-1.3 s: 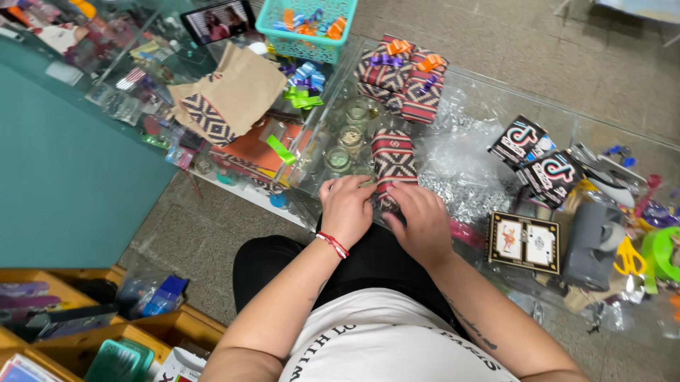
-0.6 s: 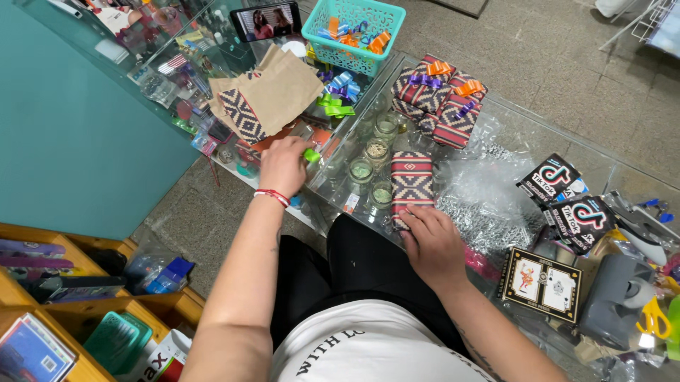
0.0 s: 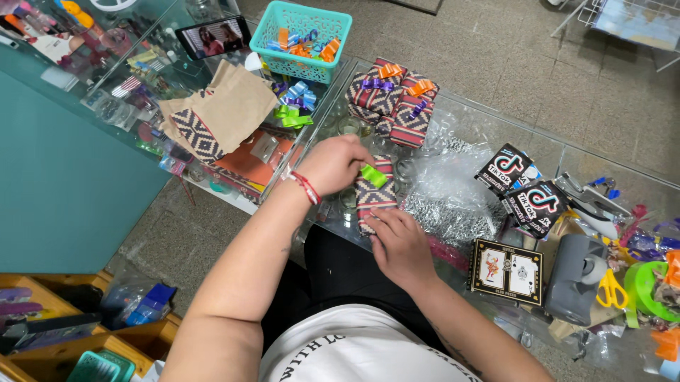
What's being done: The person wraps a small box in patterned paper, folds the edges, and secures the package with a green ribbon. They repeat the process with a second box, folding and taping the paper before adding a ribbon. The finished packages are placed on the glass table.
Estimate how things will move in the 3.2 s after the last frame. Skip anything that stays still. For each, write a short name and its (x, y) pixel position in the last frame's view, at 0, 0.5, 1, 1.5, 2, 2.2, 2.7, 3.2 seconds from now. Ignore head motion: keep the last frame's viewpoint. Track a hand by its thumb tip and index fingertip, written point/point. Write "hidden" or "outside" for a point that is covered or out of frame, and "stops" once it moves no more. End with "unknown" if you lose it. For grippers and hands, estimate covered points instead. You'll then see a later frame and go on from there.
box wrapped in patterned paper: (376, 193) (378, 196) (378, 193) (375, 196) (376, 186) (383, 186) (459, 148) (445, 123)
green ribbon bow: (373, 176) (380, 183) (379, 175) (379, 174) (378, 169) (381, 170) (476, 129) (454, 104)
left hand: (363, 162)/(369, 165) (385, 168)/(393, 161) (379, 171)/(384, 127) (364, 163)/(355, 158) (385, 215)/(348, 167) (396, 219)/(353, 164) (376, 215)/(372, 177) (371, 213)/(372, 183)
right hand: (372, 235)/(365, 219) (374, 237)/(366, 220) (374, 238)/(367, 220) (378, 235)/(380, 210) (376, 232)/(391, 199) (385, 233)/(402, 197) (454, 180)/(477, 160) (440, 146)/(457, 141)

